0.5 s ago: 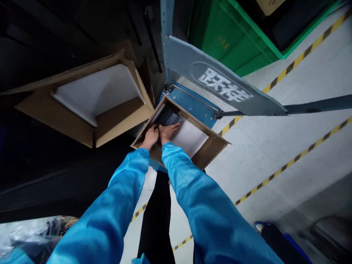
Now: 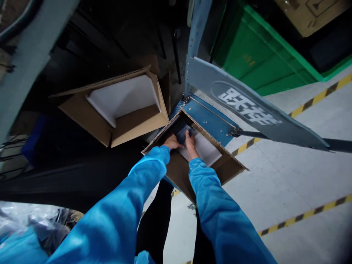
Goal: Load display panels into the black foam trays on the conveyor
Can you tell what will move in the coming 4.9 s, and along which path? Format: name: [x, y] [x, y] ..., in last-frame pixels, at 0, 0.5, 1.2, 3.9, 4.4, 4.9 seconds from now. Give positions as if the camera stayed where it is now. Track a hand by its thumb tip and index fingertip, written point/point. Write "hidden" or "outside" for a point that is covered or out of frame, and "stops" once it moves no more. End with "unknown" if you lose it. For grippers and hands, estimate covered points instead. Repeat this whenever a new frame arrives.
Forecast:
stack of bagged glass panels: [180, 132] [179, 133] [189, 169] outside outside outside

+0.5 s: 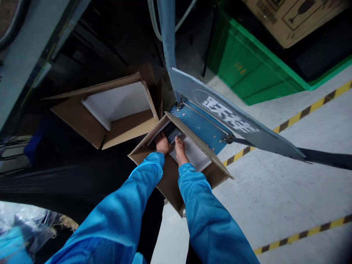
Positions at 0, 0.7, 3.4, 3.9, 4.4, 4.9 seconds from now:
stack of bagged glass panels: [171, 137] [170, 174] outside outside outside outside
left hand: [171, 142]/[162, 131] [168, 178]/[157, 165] outside outside outside outside

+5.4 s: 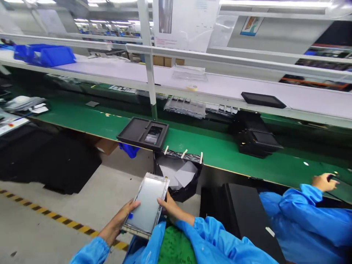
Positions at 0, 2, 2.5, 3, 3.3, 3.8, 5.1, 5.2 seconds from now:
stack of bagged glass panels: [147, 205] [185, 143] stops
left hand: [140, 201]/[144, 198] [173, 158]/[171, 158] [158, 164]/[156, 166] [172, 154]/[171, 154] [179, 146]/[179, 146] [177, 144]/[178, 145] [180, 140]/[180, 140] [181, 140]/[180, 140]
right hand: [157, 200]/[159, 184] [187, 152]/[184, 146] unknown

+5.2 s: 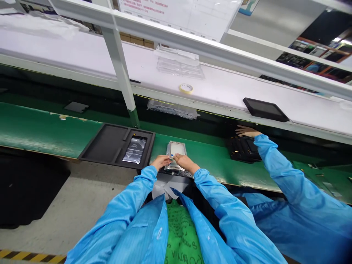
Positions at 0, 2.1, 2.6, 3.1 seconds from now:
clear framed glass panel: hidden [175, 166] [167, 187] [162, 202]
clear plastic sleeve: hidden [175, 164] [170, 181] [198, 175]
left hand: [170, 157]/[169, 156] [170, 165]/[173, 163] [166, 185]/[169, 177] [158, 207]/[163, 191]
right hand: [176, 160]/[173, 158] [178, 174]/[181, 172] [161, 204]/[162, 197] [215, 180]/[215, 180]

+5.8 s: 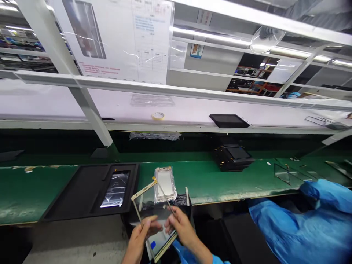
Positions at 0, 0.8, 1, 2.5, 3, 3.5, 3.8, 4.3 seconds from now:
clear framed glass panel: [155, 219] [184, 116] [182, 116] hidden hidden [171, 113] stops
black display panel: [100, 153] hidden hidden outside [0, 163] [3, 165] [9, 178] [44, 185]
black display panel: [9, 155] [9, 155] [9, 155] [9, 155] [35, 148] [8, 153] outside outside
left hand: [148, 220]/[156, 218] [119, 239]/[124, 237] [108, 223]/[114, 223] [12, 163]/[16, 162] [27, 150]/[17, 153] unknown
right hand: [171, 216]/[167, 208] [192, 116]/[194, 116] [184, 119]/[184, 116] [42, 152]/[44, 149] unknown

